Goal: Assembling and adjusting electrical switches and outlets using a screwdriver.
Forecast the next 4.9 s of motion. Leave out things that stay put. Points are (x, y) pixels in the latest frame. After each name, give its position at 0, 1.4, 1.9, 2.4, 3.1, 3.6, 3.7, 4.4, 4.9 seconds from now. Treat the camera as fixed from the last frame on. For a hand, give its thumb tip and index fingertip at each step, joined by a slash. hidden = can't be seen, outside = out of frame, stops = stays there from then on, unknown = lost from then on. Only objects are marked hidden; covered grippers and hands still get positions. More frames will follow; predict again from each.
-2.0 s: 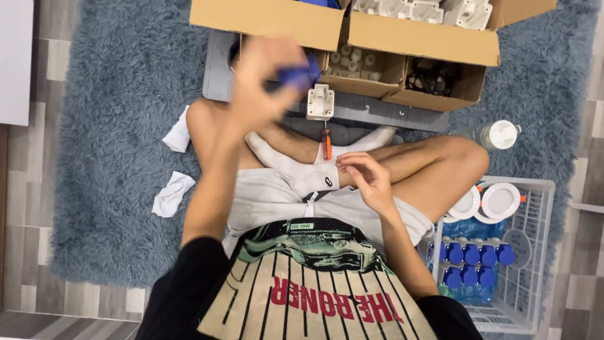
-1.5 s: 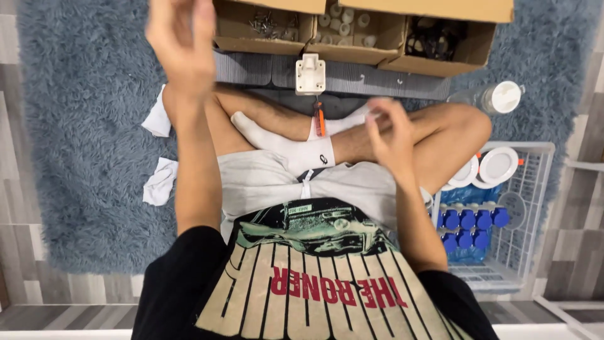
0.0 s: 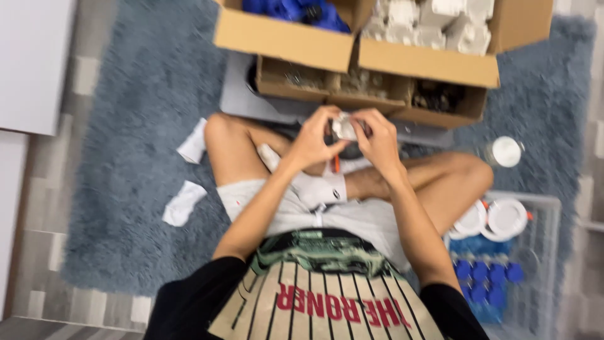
white plastic socket housing: (343, 127) (343, 133) (341, 137) (340, 137) (339, 138) stops
left hand: (345, 143)/(338, 117) (344, 147)/(335, 115) (346, 149)/(337, 121) (352, 146)/(338, 126) stops
right hand: (353, 122)/(351, 119) (345, 129)/(341, 124) (345, 128)/(340, 124) (344, 129)/(339, 126) stops

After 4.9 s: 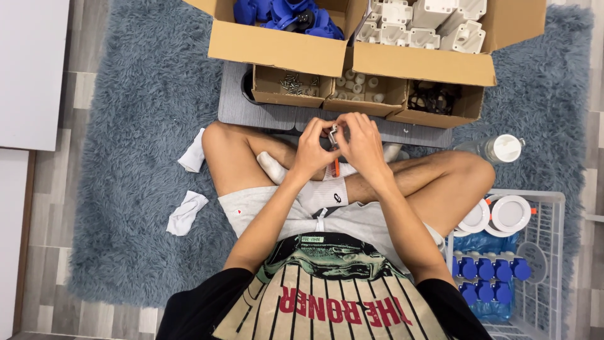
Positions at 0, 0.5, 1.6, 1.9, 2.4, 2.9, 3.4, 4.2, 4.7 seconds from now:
left hand: (348, 143)/(336, 124) (349, 146)/(336, 126) (351, 148)/(337, 127) (350, 147)/(338, 126) (348, 143)/(338, 124) (350, 143)/(338, 120) (352, 157)/(345, 115) (348, 156)/(341, 121) (348, 161)/(345, 117)
right hand: (340, 128)/(336, 124) (340, 131)/(336, 128) (342, 132)/(338, 129) (341, 131)/(337, 128) (341, 127)/(336, 124) (349, 127)/(345, 123) (353, 130)/(352, 126) (360, 127)/(358, 123) (370, 128)/(368, 122)

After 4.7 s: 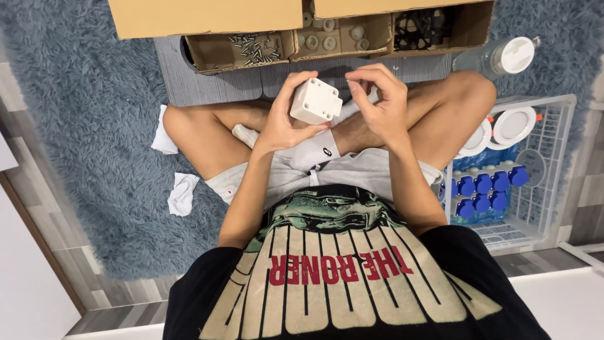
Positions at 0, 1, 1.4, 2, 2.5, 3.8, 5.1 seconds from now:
left hand: (330, 129)/(316, 73) (316, 117)/(317, 66) (314, 127)/(318, 73) (311, 124)/(317, 72) stops
right hand: (351, 80)/(347, 76) (327, 107)/(322, 109) (327, 115)/(322, 116) (326, 117)/(319, 122) (325, 117)/(319, 119) (323, 118)/(316, 119) (336, 91)/(331, 90)

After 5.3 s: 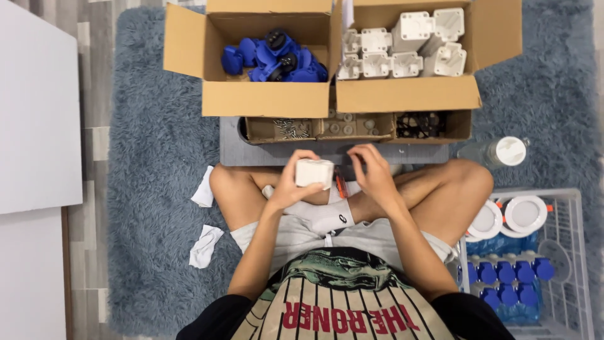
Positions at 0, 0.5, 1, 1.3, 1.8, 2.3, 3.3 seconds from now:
white plastic socket housing: (313, 174) (390, 111) (421, 51) (413, 54) (410, 64) hidden hidden
left hand: (323, 189)/(317, 159) (401, 138)/(383, 109) (421, 66)/(419, 45) (408, 72)/(410, 49) (410, 74)/(411, 33) unknown
right hand: (352, 156)/(348, 154) (350, 156)/(351, 151) (349, 156)/(348, 150) (350, 157)/(349, 152) (350, 161)/(350, 156) (377, 155)/(375, 151) (540, 287)/(550, 286)

